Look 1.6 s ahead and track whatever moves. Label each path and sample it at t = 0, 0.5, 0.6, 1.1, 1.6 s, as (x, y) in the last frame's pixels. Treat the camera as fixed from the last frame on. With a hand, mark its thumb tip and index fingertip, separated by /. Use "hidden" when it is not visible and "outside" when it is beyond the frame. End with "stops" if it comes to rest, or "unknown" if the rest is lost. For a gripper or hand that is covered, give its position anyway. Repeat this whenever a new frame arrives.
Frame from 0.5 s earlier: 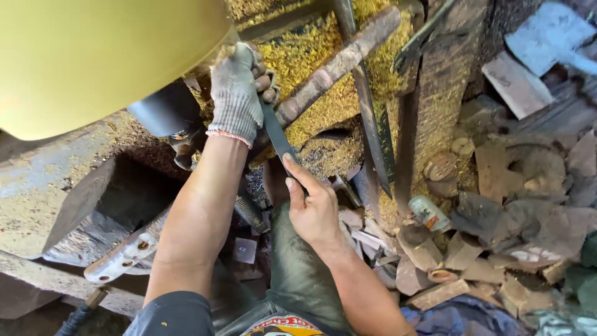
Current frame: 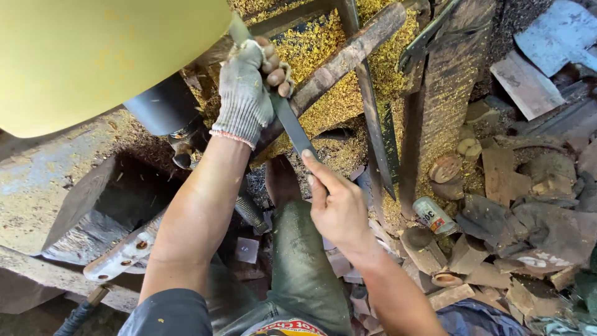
long flat steel woodturning chisel: (289, 121) (310, 108) (311, 109) (312, 114) (290, 130)
right hand: (312, 177)/(307, 154) (358, 177)/(337, 143) (362, 179)/(339, 142) (349, 184)/(334, 149) (309, 184)/(306, 163)

